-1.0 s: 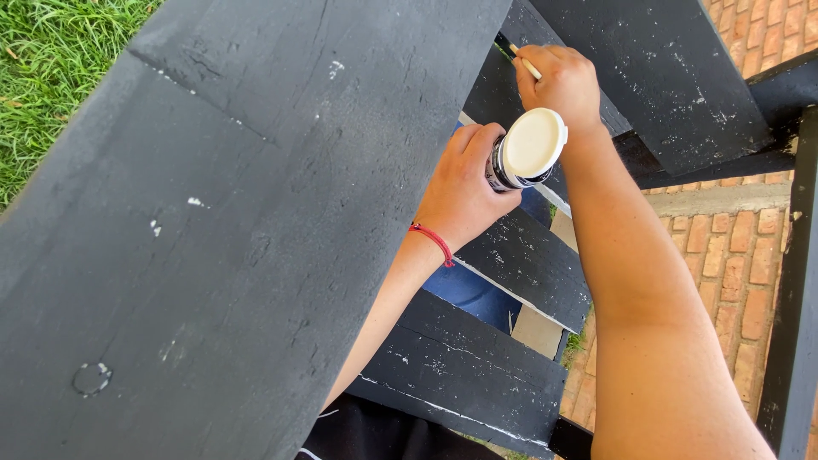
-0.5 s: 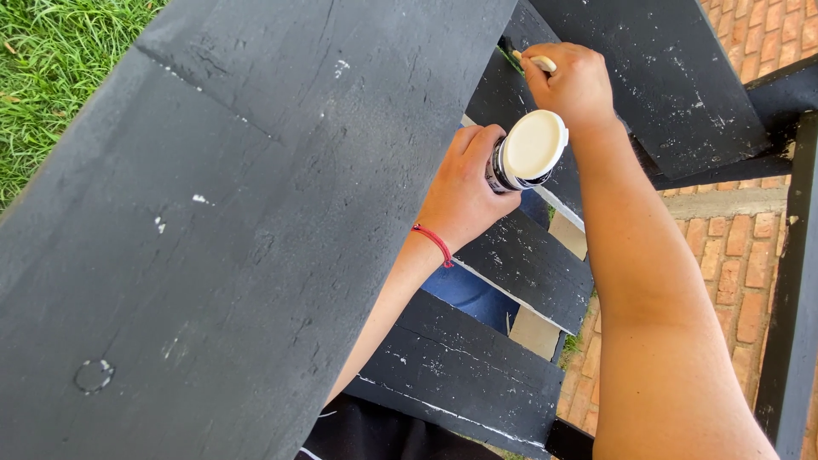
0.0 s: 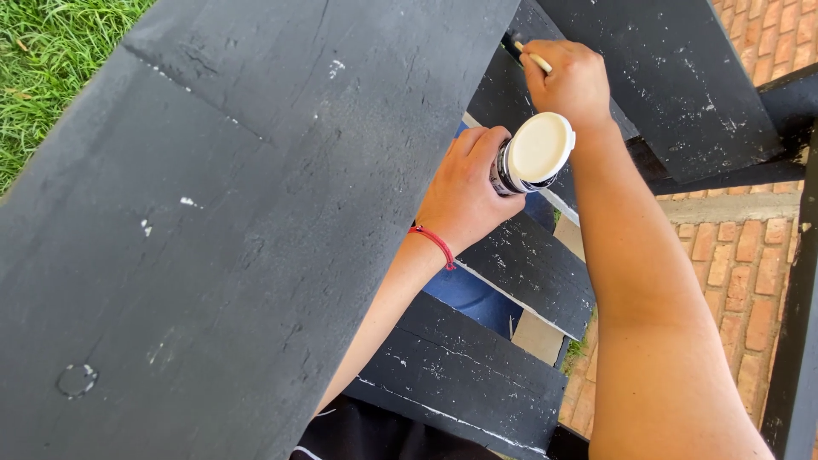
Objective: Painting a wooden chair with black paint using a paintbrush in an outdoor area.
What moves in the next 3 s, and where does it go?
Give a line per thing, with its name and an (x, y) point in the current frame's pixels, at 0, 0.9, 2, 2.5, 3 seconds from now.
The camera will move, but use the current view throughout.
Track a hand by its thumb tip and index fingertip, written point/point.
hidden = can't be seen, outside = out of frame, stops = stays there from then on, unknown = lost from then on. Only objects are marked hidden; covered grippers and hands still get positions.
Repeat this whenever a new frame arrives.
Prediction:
wooden-handled paintbrush: (528, 54) (513, 42) (535, 36) (526, 34) (526, 32)
right hand: (528, 54)/(528, 47) (515, 39)/(509, 44) (536, 32)/(525, 34) (525, 30)/(519, 30) (524, 28)/(515, 31)

